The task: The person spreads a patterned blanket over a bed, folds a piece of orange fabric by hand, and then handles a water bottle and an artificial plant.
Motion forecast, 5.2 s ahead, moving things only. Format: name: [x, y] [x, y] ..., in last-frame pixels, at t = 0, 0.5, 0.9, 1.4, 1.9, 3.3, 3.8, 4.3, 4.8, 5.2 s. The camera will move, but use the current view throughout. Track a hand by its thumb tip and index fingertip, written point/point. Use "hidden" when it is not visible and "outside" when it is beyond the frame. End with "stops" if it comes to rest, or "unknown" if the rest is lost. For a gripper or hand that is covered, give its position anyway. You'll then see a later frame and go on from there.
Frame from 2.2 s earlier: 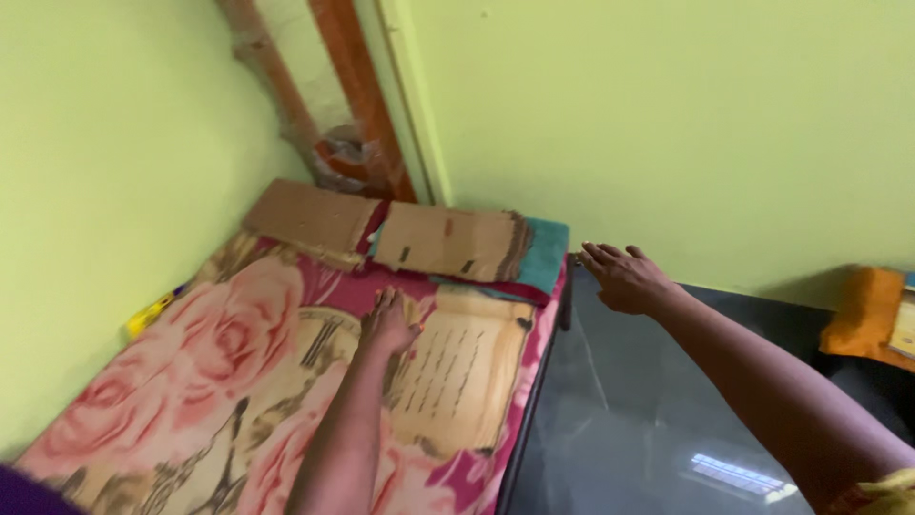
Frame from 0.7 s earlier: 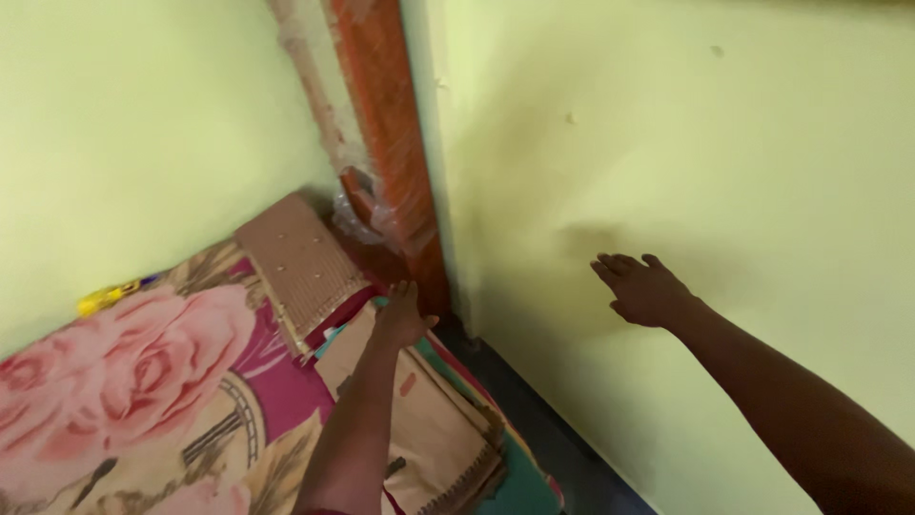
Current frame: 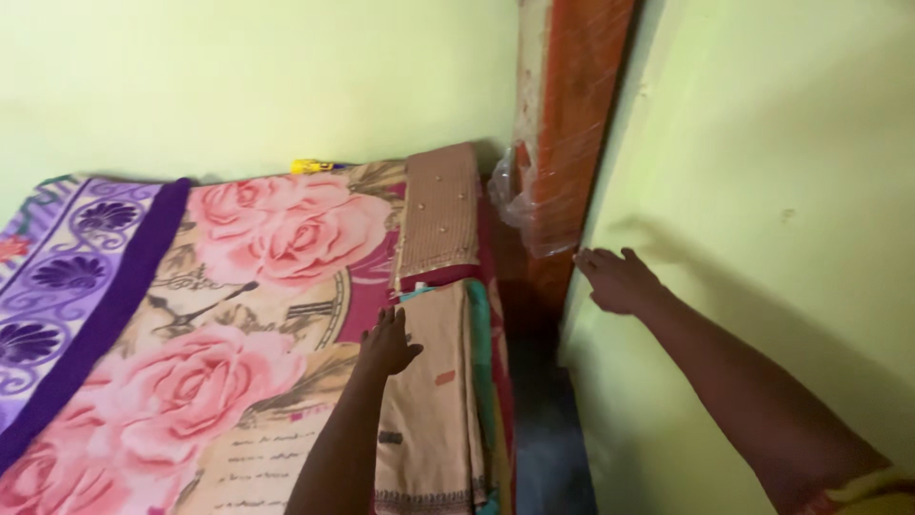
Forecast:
left hand: [421, 349]/[398, 309] [358, 305]/[327, 276] [349, 305]/[319, 286] [241, 411]/[189, 423] [309, 346]/[267, 359] [355, 214]/[339, 206] [341, 178]/[323, 179] stops
right hand: [600, 295]/[580, 257] [513, 196]/[495, 170] [457, 178]/[434, 163] [330, 196]/[302, 184] [312, 207]/[280, 198] [371, 176]/[360, 170] [353, 179]/[344, 171] [334, 175]/[345, 183] [332, 175]/[341, 177] [312, 177]/[311, 173]

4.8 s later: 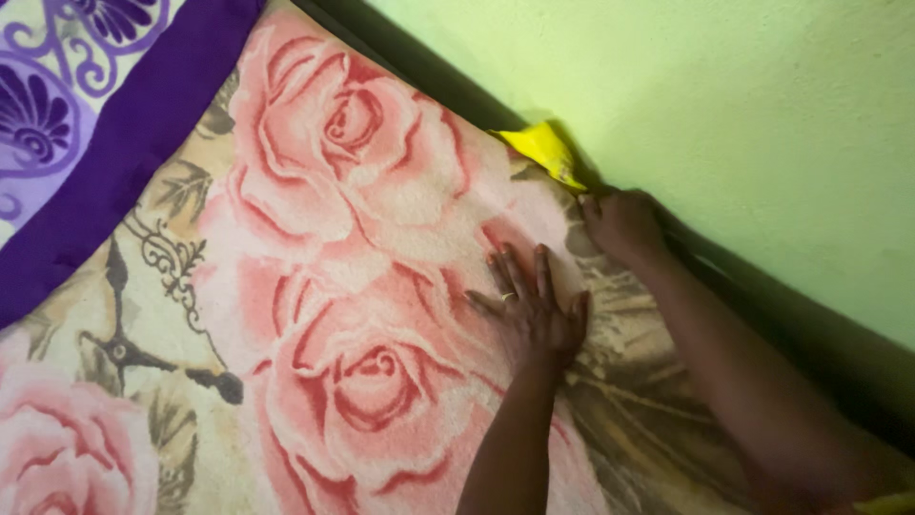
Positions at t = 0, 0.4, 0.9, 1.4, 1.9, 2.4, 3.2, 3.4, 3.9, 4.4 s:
yellow and blue plastic packet: [548, 152] [530, 138] [525, 151] [553, 169] [564, 169] [553, 170] [519, 144] [530, 153] [560, 175] [560, 175]
left hand: [586, 292]/[537, 243] [587, 292]/[538, 243] [584, 287]/[533, 239] [587, 292]/[540, 244] [587, 287]/[550, 242] [586, 291]/[547, 245] [583, 287]/[544, 240] [583, 288]/[545, 242] [590, 295]/[555, 245] [580, 382]/[552, 311]
right hand: [576, 202]/[600, 207] [522, 182]/[536, 145] [543, 150]/[558, 164] [630, 255]/[639, 247] [609, 345]/[611, 292] [618, 231]/[626, 252] [525, 137]/[516, 154] [515, 143]/[522, 164] [561, 286]/[558, 244] [618, 381]/[626, 334]

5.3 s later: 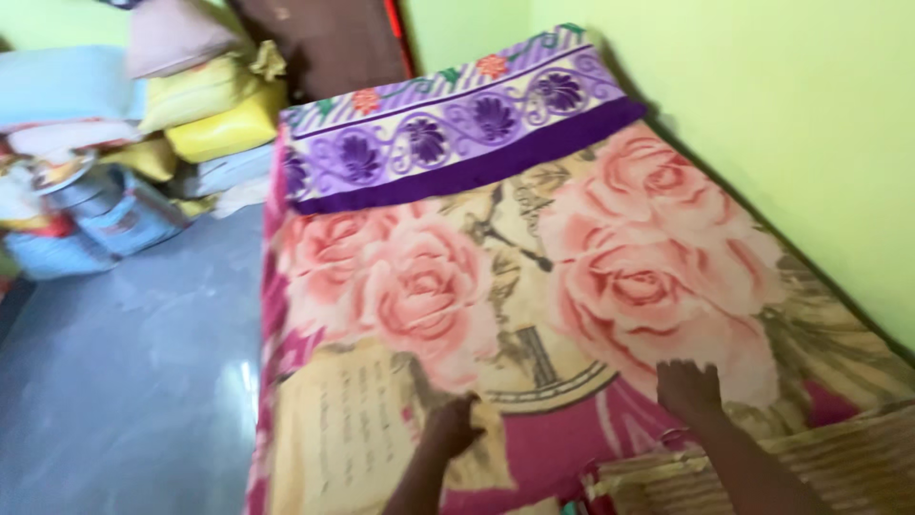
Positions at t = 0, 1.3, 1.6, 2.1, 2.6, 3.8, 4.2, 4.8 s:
left hand: [482, 432]/[474, 398] outside outside outside outside outside outside outside
right hand: [667, 381]/[668, 379] [371, 387]/[357, 337] [223, 454]/[208, 403] outside outside outside outside outside

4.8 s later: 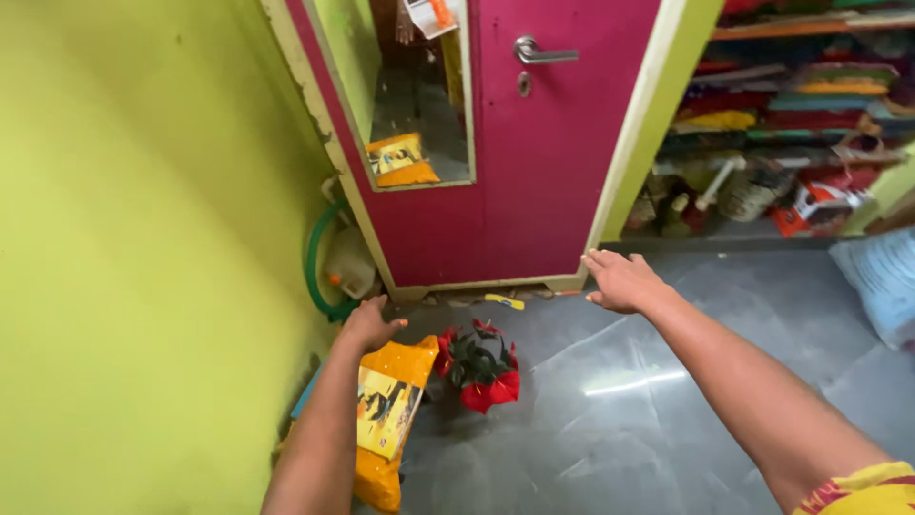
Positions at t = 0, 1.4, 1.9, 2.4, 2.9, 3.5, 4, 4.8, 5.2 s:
orange sequined cloth: [397, 375] [397, 375] [395, 366] [393, 352] [395, 355] [384, 374] [362, 387] [366, 371] [372, 363]
notebook with bottle picture cover: [369, 411] [369, 411] [360, 412] [361, 411] [363, 412] [358, 413] [339, 426] [348, 411] [354, 404]
left hand: [405, 326]/[383, 297] [357, 508]/outside [372, 468]/[346, 488] [375, 461]/[357, 479] [376, 463]/[362, 480] [372, 470]/[347, 487] [363, 443]/[338, 488] [369, 425]/[347, 466] [376, 416]/[354, 455]
right hand: [591, 301]/[587, 258] [408, 379]/[385, 369] [395, 381]/[385, 349] [401, 380]/[391, 345] [402, 383]/[391, 348] [396, 390]/[383, 356] [377, 405]/[360, 374] [382, 390]/[366, 363] [389, 382]/[375, 355]

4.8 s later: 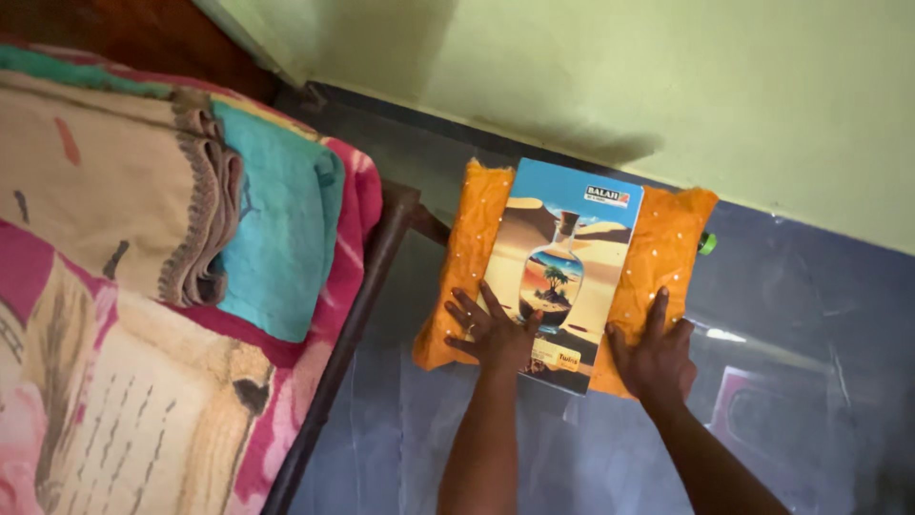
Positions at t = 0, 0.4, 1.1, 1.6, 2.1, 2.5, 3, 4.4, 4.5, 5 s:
orange sequined cloth: [650, 272] [666, 284] [675, 296] [673, 277] [568, 284] [568, 284] [37, 366] outside outside outside
notebook with bottle picture cover: [560, 272] [574, 283] [580, 288] [580, 271] [453, 296] outside outside stops
left hand: [541, 311]/[479, 280] [557, 322]/[493, 291] [562, 328]/[505, 287] [521, 315]/[498, 274] [425, 346]/[419, 317] outside outside outside outside outside
right hand: [606, 329]/[666, 289] [625, 342]/[687, 304] [630, 350]/[694, 320] [623, 325]/[675, 306] [523, 343]/[534, 324] outside [150, 432]/[168, 393] outside outside outside

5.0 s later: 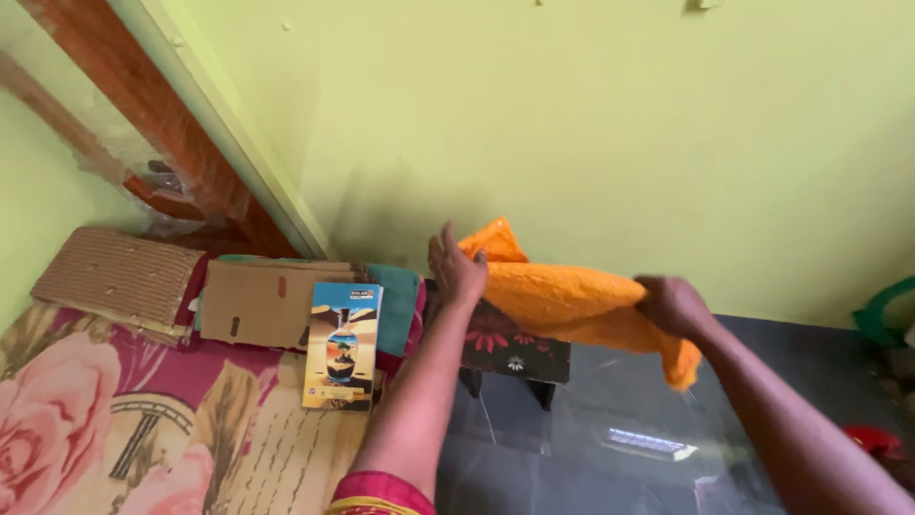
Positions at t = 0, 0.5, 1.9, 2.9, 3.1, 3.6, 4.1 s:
orange sequined cloth: [579, 303] [659, 361] [714, 192] [649, 130] [566, 401] [547, 339] [523, 391]
left hand: [486, 250]/[453, 225] [619, 331]/[606, 281] [500, 143]/[496, 117] [458, 186]/[452, 182] [469, 332]/[465, 332] [427, 253]/[425, 255] [415, 336]/[415, 336]
right hand: [635, 303]/[632, 284] [657, 272]/[632, 244] outside [789, 196]/[796, 191] [691, 359]/[690, 354] [684, 300]/[689, 299] [633, 402]/[626, 396]

